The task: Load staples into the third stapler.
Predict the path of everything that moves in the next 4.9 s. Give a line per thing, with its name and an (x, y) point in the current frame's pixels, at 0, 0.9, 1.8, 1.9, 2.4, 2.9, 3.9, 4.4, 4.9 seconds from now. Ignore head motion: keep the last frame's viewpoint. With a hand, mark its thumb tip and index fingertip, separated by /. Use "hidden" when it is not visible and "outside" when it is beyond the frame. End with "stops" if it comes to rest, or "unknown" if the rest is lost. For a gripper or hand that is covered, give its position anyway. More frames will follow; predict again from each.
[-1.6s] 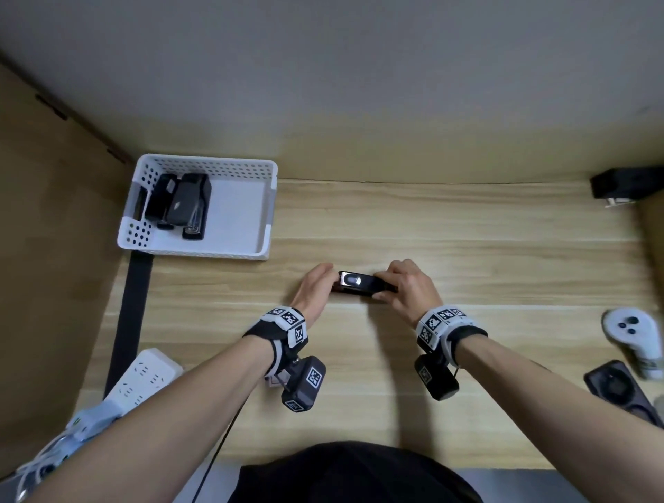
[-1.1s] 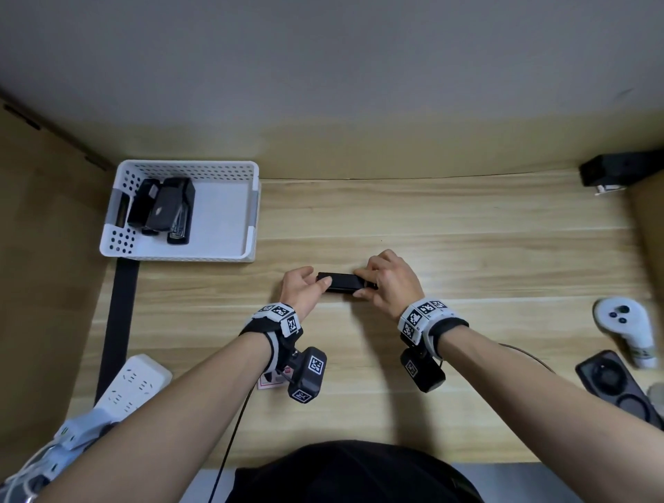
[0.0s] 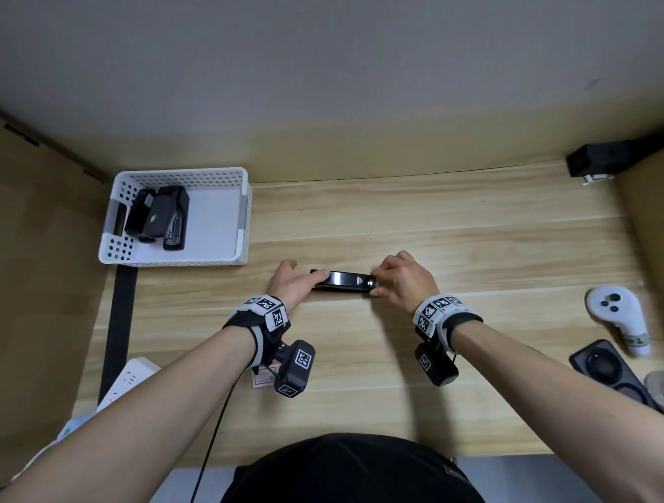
left hand: (326, 268)/(294, 261) (342, 264)/(316, 264) (305, 264)/(312, 268) (297, 265)/(303, 266) (271, 286)/(272, 277) (280, 290)/(288, 283) (294, 293)/(297, 284) (303, 287)/(312, 286) (304, 285)/(312, 285)
right hand: (370, 291)/(373, 277) (379, 294)/(380, 279) (366, 291)/(369, 278) (366, 291)/(367, 277) (368, 283)/(360, 268) (369, 275)/(369, 269) (357, 288)/(349, 271) stops

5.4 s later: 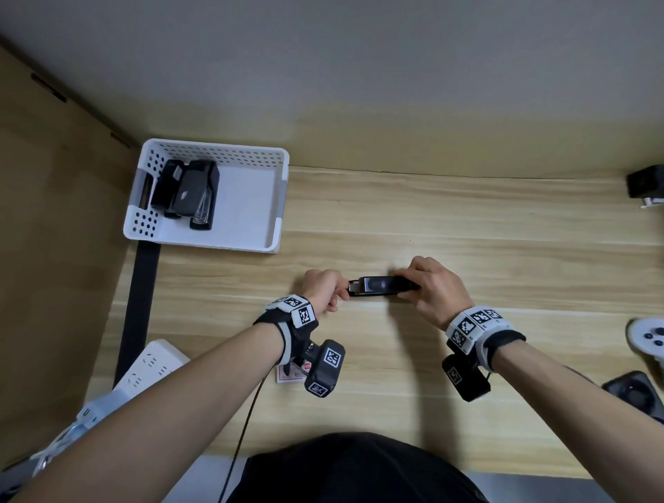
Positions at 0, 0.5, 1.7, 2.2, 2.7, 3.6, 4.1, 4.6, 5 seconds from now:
black stapler: (382, 285) (386, 283) (379, 285) (381, 284) (383, 284) (395, 286) stops
left hand: (342, 286)/(346, 289) (352, 292)/(358, 290) (373, 282)/(360, 287) (374, 280)/(352, 291) (330, 296)/(337, 287) (307, 310)/(325, 291) (339, 313)/(351, 281) (355, 313)/(364, 282) (350, 304)/(360, 273)
right hand: (404, 297)/(394, 275) (405, 293)/(394, 272) (400, 292)/(398, 279) (400, 293)/(394, 276) (404, 294)/(396, 277) (412, 294)/(405, 274) (413, 296)/(407, 277) stops

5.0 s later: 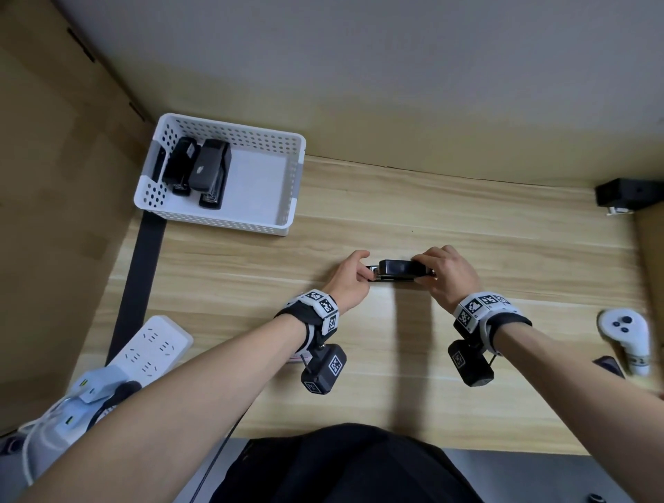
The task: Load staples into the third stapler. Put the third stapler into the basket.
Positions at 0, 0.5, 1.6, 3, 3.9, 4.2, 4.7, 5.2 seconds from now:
black stapler: (400, 270) (364, 281) (260, 217) (249, 170) stops
small pink and white staple box: (302, 351) (302, 351) (302, 351) (302, 351) (292, 329) (272, 250) (277, 210) (280, 221)
left hand: (359, 285)/(368, 257) (338, 297)/(342, 262) (235, 226)/(231, 222) (261, 199)/(272, 195) (281, 338)/(283, 325) (260, 260)/(262, 249) (254, 206)/(259, 205) (266, 214)/(261, 204)
right hand: (421, 280)/(414, 264) (381, 290)/(374, 275) (310, 259)/(308, 247) (324, 284)/(317, 282) (301, 344)/(298, 324) (308, 279)/(306, 252) (342, 240)/(334, 226) (344, 242)/(335, 235)

